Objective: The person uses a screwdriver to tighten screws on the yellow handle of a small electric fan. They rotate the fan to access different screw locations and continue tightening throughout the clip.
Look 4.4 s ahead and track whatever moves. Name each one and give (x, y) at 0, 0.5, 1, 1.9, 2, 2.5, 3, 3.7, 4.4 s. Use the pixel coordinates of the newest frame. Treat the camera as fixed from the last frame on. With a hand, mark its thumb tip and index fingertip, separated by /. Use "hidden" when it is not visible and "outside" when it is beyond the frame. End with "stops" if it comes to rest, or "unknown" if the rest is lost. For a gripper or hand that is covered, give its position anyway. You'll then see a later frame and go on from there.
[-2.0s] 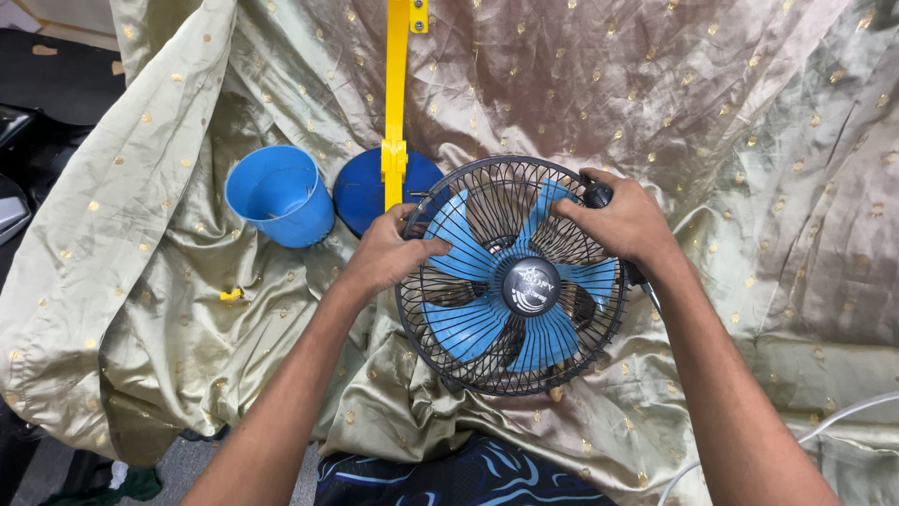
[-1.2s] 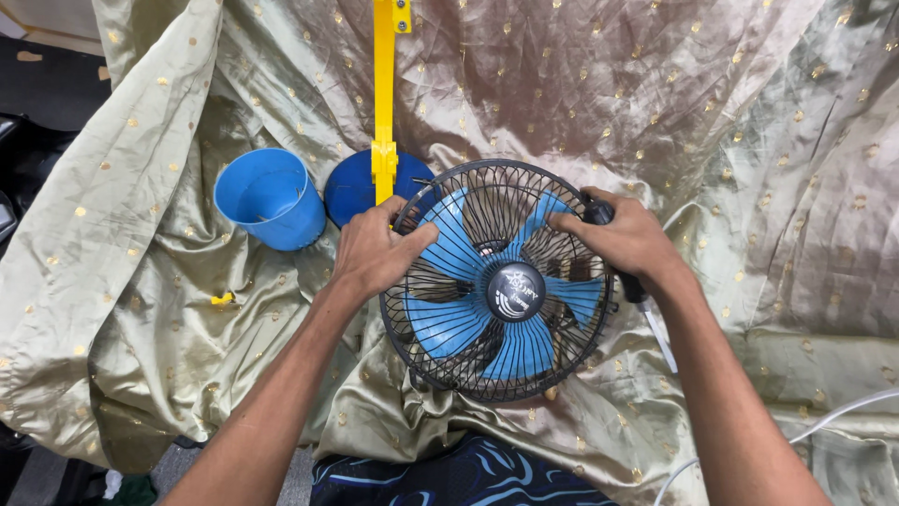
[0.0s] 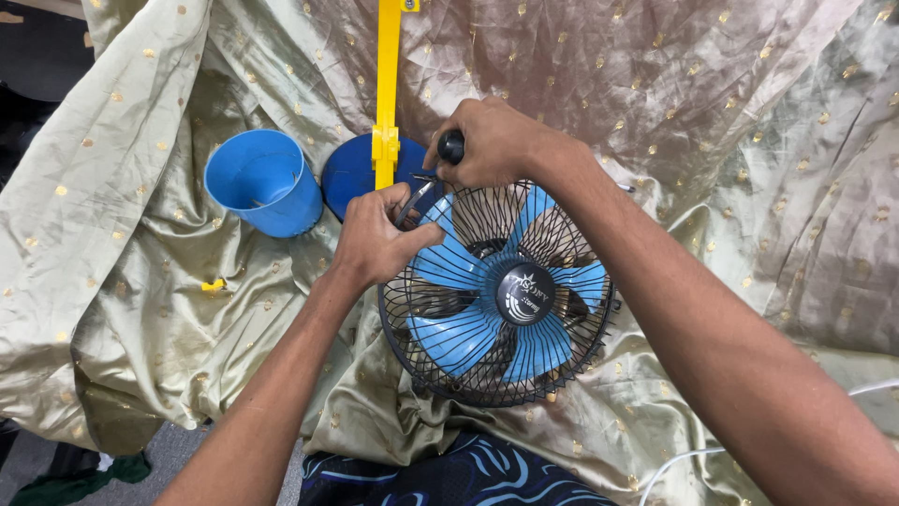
black-handled screwdriver: (454, 146) (447, 151) (443, 152) (446, 149) (448, 148) (451, 145) (455, 147) (461, 132) (507, 139)
left hand: (435, 233)/(401, 234) (444, 230)/(411, 225) (438, 234)/(423, 216) (406, 166)/(406, 173) (397, 160)/(398, 166) (415, 210)/(409, 196) (439, 215)/(415, 214) (454, 220)/(417, 202) (484, 249)/(453, 197)
right hand: (449, 175)/(431, 166) (454, 202)/(452, 171) (440, 195)/(452, 157) (439, 191)/(457, 165) (439, 189)/(455, 168) (443, 184)/(457, 163) (446, 183)/(476, 157) (470, 182)/(490, 146) (494, 187)/(507, 169)

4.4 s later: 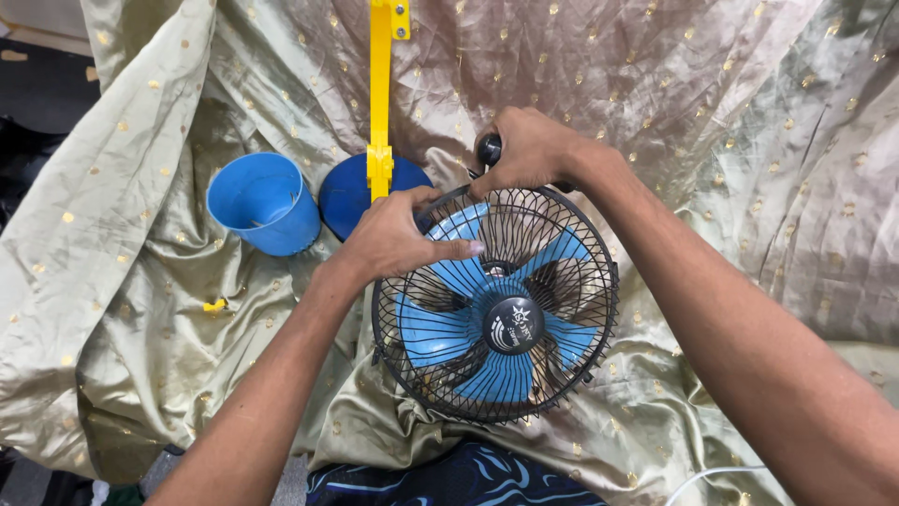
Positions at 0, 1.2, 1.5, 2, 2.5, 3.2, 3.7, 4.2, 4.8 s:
black caged fan head with blue blades: (496, 302) (456, 326) (453, 317) (462, 322) (461, 310) (464, 311) (476, 308) (488, 308) (497, 297)
black-handled screwdriver: (492, 150) (468, 205) (478, 200) (484, 201) (538, 188) (559, 204) (574, 210) (583, 214) (621, 272)
small yellowish scrap with thread: hidden hidden hidden hidden hidden (382, 244) (386, 235) (390, 236) (279, 184)
left hand: (475, 258)/(442, 209) (433, 258)/(408, 229) (431, 242)/(410, 201) (438, 240)/(376, 231) (426, 272)/(344, 242) (360, 237)/(353, 238) (343, 212)/(368, 212) (385, 227)/(383, 210) (256, 175)/(242, 182)
right hand: (482, 197)/(493, 179) (440, 276)/(439, 199) (440, 259)/(451, 179) (456, 272)/(463, 179) (493, 216)/(525, 185) (512, 222)/(546, 198) (524, 226)/(558, 199) (533, 225)/(564, 203) (553, 216)/(569, 203)

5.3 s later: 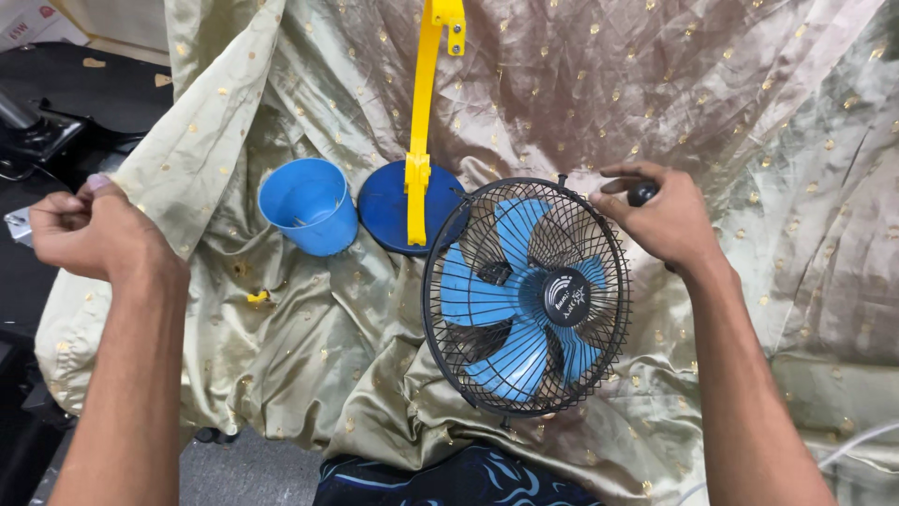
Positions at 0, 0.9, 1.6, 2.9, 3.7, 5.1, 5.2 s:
black caged fan head with blue blades: (525, 297) (525, 297) (525, 297) (525, 297) (525, 297) (404, 274) (393, 283)
black-handled screwdriver: (648, 201) (467, 250) (475, 148) (307, 194) (598, 215) (510, 131) (508, 141)
small yellowish scrap with thread: (297, 169) (213, 118) outside (134, 190) hidden hidden hidden
left hand: (100, 177)/(70, 195) (192, 115)/(166, 135) outside (109, 202)/(91, 207) (391, 235)/(385, 234) (427, 177)/(437, 172) (421, 184)/(426, 186)
right hand: (592, 200)/(601, 176) (369, 199)/(377, 191) (450, 173)/(462, 150) (183, 104)/(187, 70) (520, 210)/(511, 194) (464, 169)/(476, 157) (455, 173)/(467, 164)

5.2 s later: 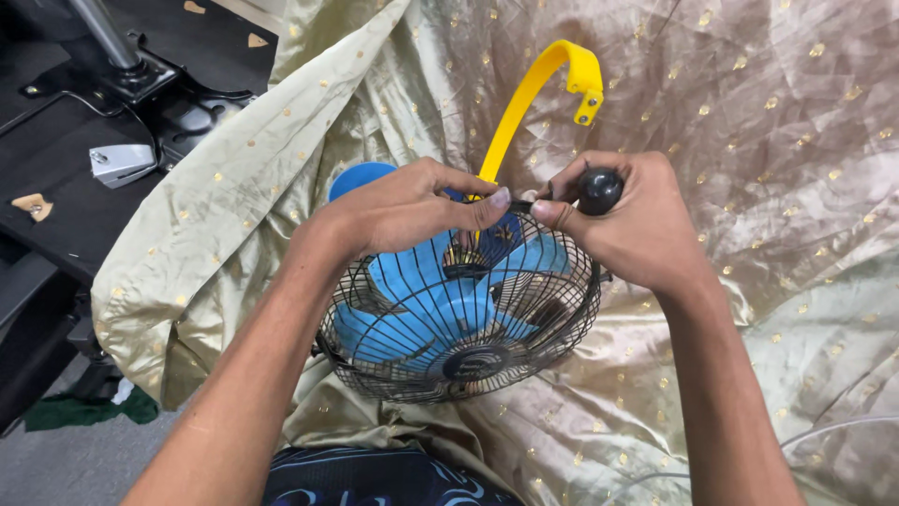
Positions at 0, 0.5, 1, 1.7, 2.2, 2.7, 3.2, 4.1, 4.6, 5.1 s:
black caged fan head with blue blades: (459, 301) (423, 309) (432, 307) (437, 326) (447, 330) (449, 328) (446, 335) (472, 325) (490, 331) (512, 291)
black-handled screwdriver: (598, 194) (580, 251) (587, 255) (579, 297) (568, 250) (586, 294) (594, 301) (607, 352) (599, 415) (611, 402)
left hand: (504, 211)/(501, 211) (485, 264)/(471, 231) (523, 259)/(497, 213) (532, 242)/(497, 243) (511, 221)/(493, 253) (508, 209)/(489, 242) (514, 225)/(492, 258) (362, 288)/(370, 276) (389, 280)/(414, 298) (425, 203)/(459, 228)
right hand: (537, 209)/(551, 203) (516, 254)/(523, 232) (535, 246)/(541, 229) (539, 252)/(546, 257) (531, 260)/(537, 263) (534, 234)/(533, 248) (524, 251)/(534, 261) (588, 278)/(580, 290) (616, 326)/(583, 350) (646, 314)/(600, 336)

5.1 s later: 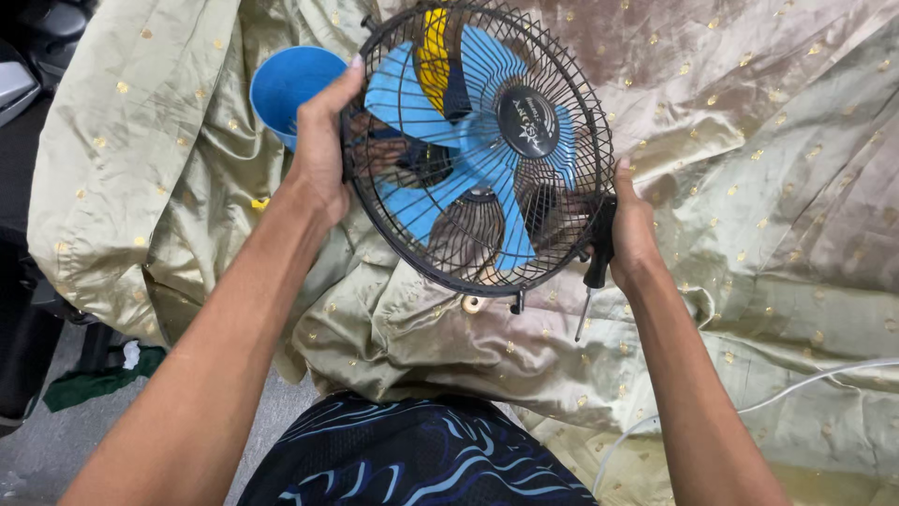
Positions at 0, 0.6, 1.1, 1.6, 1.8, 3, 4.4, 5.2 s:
black caged fan head with blue blades: (478, 148) (481, 154) (473, 183) (455, 201) (461, 219) (473, 146) (472, 38) (488, 67)
black-handled screwdriver: (597, 260) (589, 306) (578, 338) (583, 278) (628, 216) (680, 82) (534, 257) (537, 253)
left hand: (355, 63)/(405, 96) (406, 53)/(429, 75) (448, 123)/(451, 82) (419, 143)/(427, 107) (438, 181)/(418, 123) (451, 161)/(396, 11) (480, 23)/outside (505, 61)/outside
right hand: (626, 160)/(579, 198) (591, 226)/(588, 250) (537, 283)/(551, 277) (547, 290)/(571, 243) (579, 195)/(603, 171) outside (510, 198)/(532, 156) (534, 190)/(530, 173)

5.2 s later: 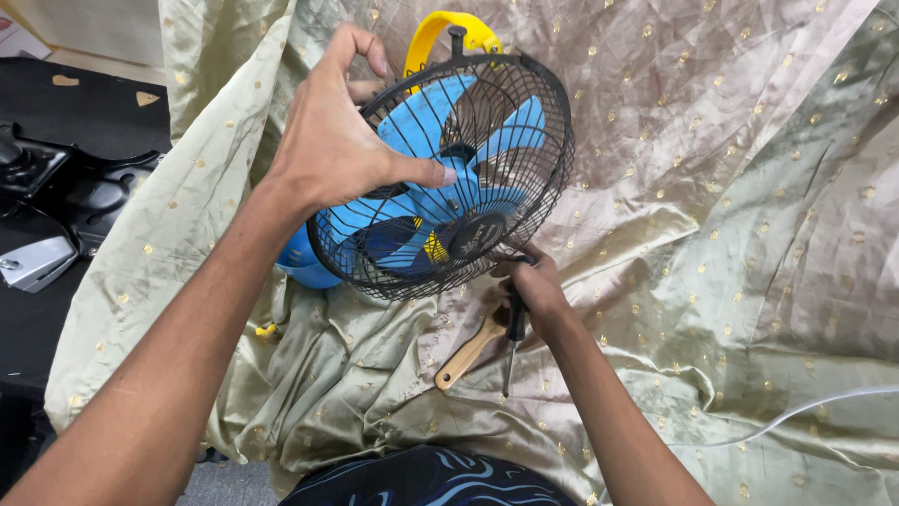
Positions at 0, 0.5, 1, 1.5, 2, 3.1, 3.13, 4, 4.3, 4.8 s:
black caged fan head with blue blades: (441, 176) (416, 224) (406, 244) (407, 246) (409, 205) (415, 203) (413, 202) (412, 205) (413, 207) (418, 202)
black-handled screwdriver: (515, 322) (603, 190) (509, 65) (531, 126) (555, 131) (539, 138) (539, 138) (542, 143) (546, 139) (552, 137)
yellow curved fan stand with blue base: (414, 91) (414, 91) (381, 79) (376, 81) (373, 73) (357, 63) (357, 60) (368, 67) stops
left hand: (445, 177)/(379, 69) (426, 223)/(365, 127) (422, 238)/(362, 164) (418, 236)/(351, 164) (427, 203)/(360, 112) (440, 186)/(385, 95) (440, 188)/(386, 96) (448, 189)/(385, 85) stops
right hand: (502, 266)/(498, 252) (551, 98)/(565, 91) (455, 34)/(473, 41) (474, 46)/(470, 22) (469, 81)/(468, 49) (461, 94)/(468, 60) (462, 91)/(469, 57) (473, 96)/(479, 48) (479, 98)/(479, 48) (486, 93)/(485, 57)

